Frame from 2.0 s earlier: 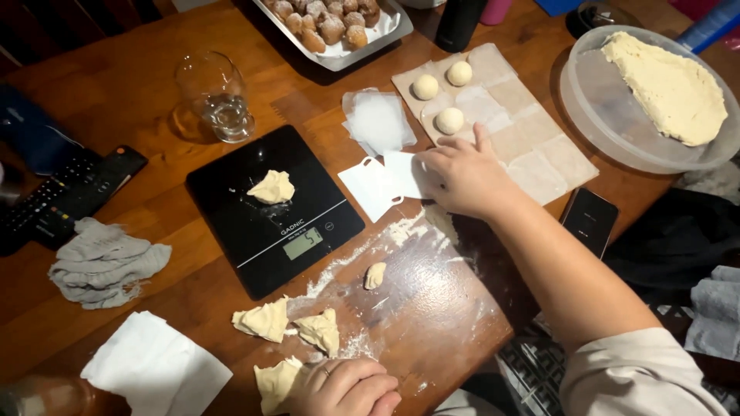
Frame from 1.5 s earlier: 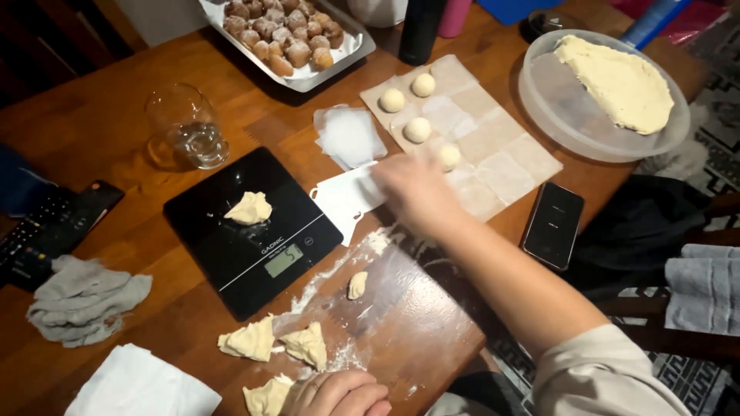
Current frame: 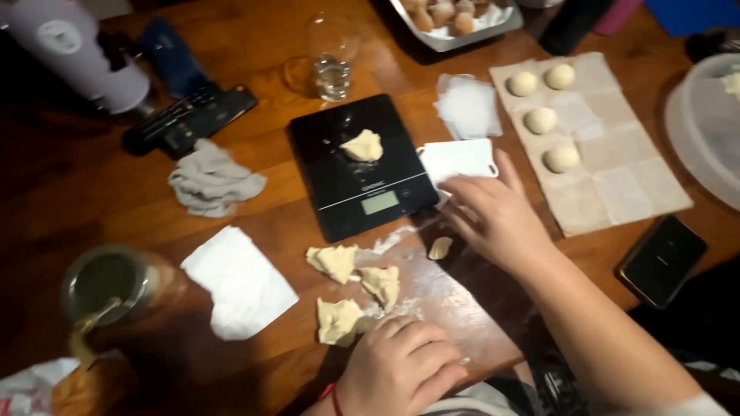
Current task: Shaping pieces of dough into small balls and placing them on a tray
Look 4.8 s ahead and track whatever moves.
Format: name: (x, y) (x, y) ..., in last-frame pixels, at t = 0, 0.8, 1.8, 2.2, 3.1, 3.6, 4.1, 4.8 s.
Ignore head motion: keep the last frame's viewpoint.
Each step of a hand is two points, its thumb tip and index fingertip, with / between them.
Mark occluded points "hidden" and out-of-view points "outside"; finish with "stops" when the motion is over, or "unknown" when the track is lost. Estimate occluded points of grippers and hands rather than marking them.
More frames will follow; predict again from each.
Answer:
pale dough piece: (363, 146) (452, 190) (451, 297) (465, 310) (439, 328) (430, 320) (427, 301) (421, 318)
left hand: (465, 362)/(453, 355) (386, 311)/(392, 308) (411, 324)/(413, 322) (433, 336)/(435, 313) (436, 341)/(418, 274) (414, 321)/(417, 302) (404, 308)/(405, 282) (414, 324)/(417, 297)
right hand: (446, 212)/(443, 188) (437, 210)/(442, 178) (460, 311)/(456, 291) (477, 323)/(481, 290) (446, 345)/(448, 320) (453, 351)/(451, 321) (450, 350)/(449, 329) (433, 381)/(452, 337)

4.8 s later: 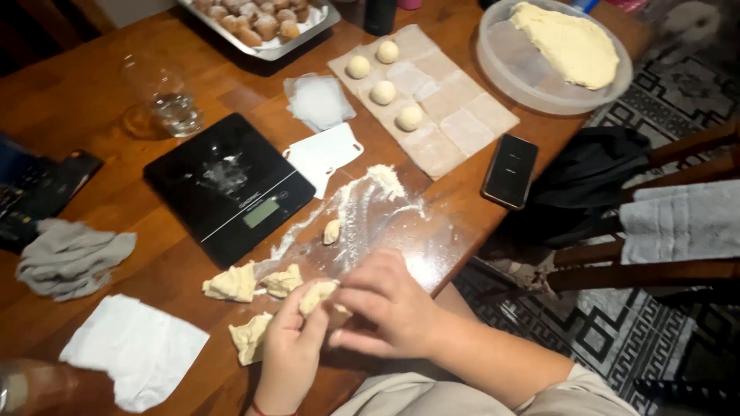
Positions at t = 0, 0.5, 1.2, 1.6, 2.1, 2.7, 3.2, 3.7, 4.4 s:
pale dough piece: (318, 297) (317, 298) (331, 288) (325, 280) (316, 301) (317, 307) (326, 283) (315, 305) (318, 309)
left hand: (323, 306)/(322, 283) (335, 306)/(331, 283) (331, 306)/(325, 281) (316, 295)/(307, 266) (324, 305)/(329, 277) (321, 300)/(327, 273) (323, 301)/(310, 268) (315, 302)/(327, 281) (306, 296)/(320, 269)
right hand: (330, 343)/(334, 298) (336, 318)/(340, 286) (352, 285)/(344, 261) (344, 303)/(338, 284) (333, 344)/(326, 300) (339, 327)/(326, 300) (345, 303)/(341, 278) (331, 347)/(328, 306) (341, 319)/(323, 304)

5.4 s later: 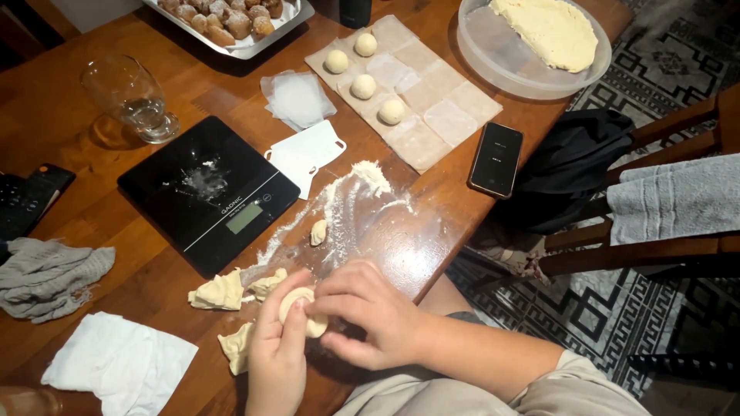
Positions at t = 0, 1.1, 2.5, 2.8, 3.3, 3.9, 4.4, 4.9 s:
pale dough piece: (302, 311) (262, 350) (269, 385) (334, 328) hidden hidden hidden hidden
left hand: (297, 305)/(301, 276) (302, 302)/(323, 304) (302, 324)/(335, 316) (310, 316)/(312, 276) (285, 336)/(291, 352) (285, 327)/(298, 339) (307, 307)/(318, 294) (311, 307)/(310, 287)
right hand: (323, 336)/(310, 308) (324, 330)/(320, 302) (332, 323)/(315, 349) (364, 322)/(348, 297) (400, 267)/(387, 242) (380, 247)/(371, 222) (358, 264)/(350, 241) (354, 298)/(340, 268)

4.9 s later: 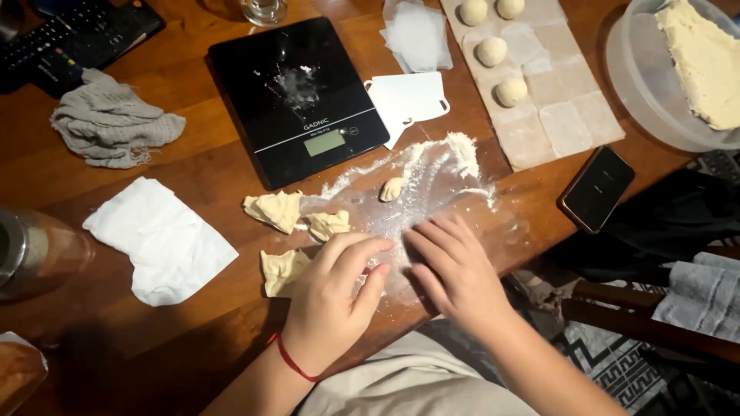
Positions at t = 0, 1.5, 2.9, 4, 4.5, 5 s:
pale dough piece: hidden (465, 242) (534, 136) stops
pale dough piece: (328, 224) (328, 224) (328, 243) (377, 251) stops
left hand: (383, 264)/(388, 243) (385, 265)/(395, 250) (270, 224)/(263, 196) (386, 271)/(374, 238) (374, 270)/(359, 210) (362, 264)/(334, 194)
right hand: (412, 269)/(408, 232) (462, 262)/(461, 230) (353, 262)/(318, 247) (427, 232)/(394, 233) (397, 271)/(394, 243) (393, 275)/(395, 243)

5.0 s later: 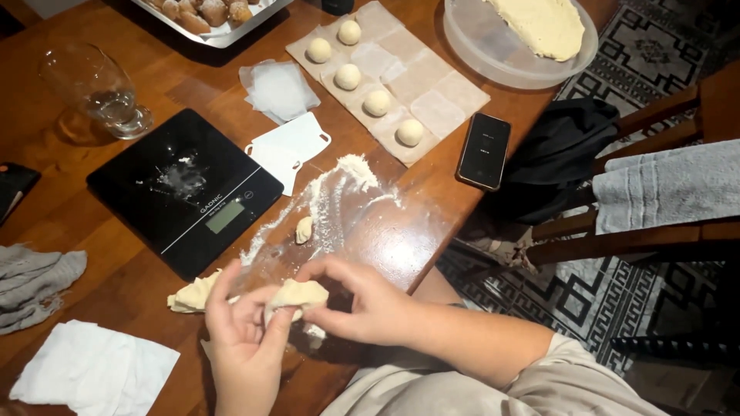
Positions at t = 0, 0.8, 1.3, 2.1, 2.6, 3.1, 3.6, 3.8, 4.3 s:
pale dough piece: (297, 297) (285, 295) (274, 300) (284, 305) (284, 309) (291, 300) (279, 311) (283, 313) (291, 320)
left hand: (288, 313)/(236, 264) (278, 307)/(253, 296) (303, 317)/(285, 271) (299, 318)/(295, 277) (253, 311)/(286, 277) (280, 309)/(268, 283) (295, 309)/(299, 286) (284, 308)/(283, 273) (287, 307)/(286, 270)
right hand: (306, 314)/(300, 284) (304, 318)/(296, 297) (304, 330)/(287, 304) (302, 322)/(300, 291) (302, 321)/(297, 299) (315, 312)/(300, 295) (302, 325)/(297, 296) (307, 331)/(289, 302) (314, 323)/(287, 304)

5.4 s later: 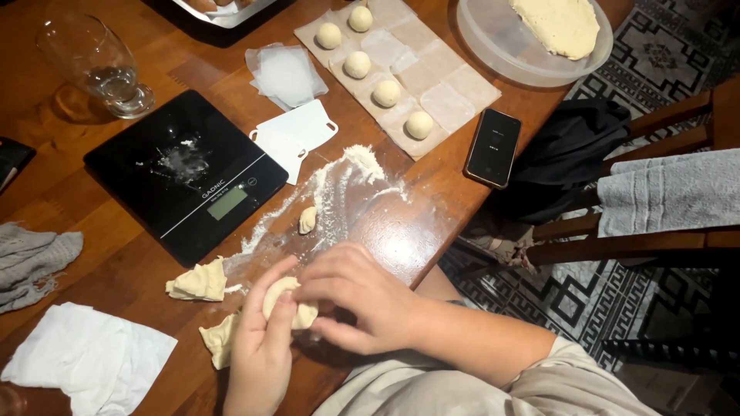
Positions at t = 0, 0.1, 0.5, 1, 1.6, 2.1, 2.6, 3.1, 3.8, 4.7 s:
pale dough piece: (288, 303) (293, 299) (290, 311) (299, 278) (289, 300) (295, 313) (291, 315) (271, 329) (284, 324) (368, 285)
left hand: (287, 297)/(292, 263) (296, 310)/(303, 272) (285, 294)/(293, 267) (298, 295)/(289, 262) (283, 292)/(293, 269) (277, 292)/(305, 268) (274, 293)/(310, 278) (264, 314)/(291, 309) (294, 338)/(309, 290) (281, 299)/(272, 286)
right hand: (315, 324)/(296, 294) (311, 322)/(301, 290) (315, 321)/(289, 294) (321, 293)/(313, 275) (309, 321)/(301, 297) (310, 322)/(301, 303) (310, 325)/(307, 302) (308, 329)/(304, 284) (307, 323)/(291, 340) (375, 313)/(359, 278)

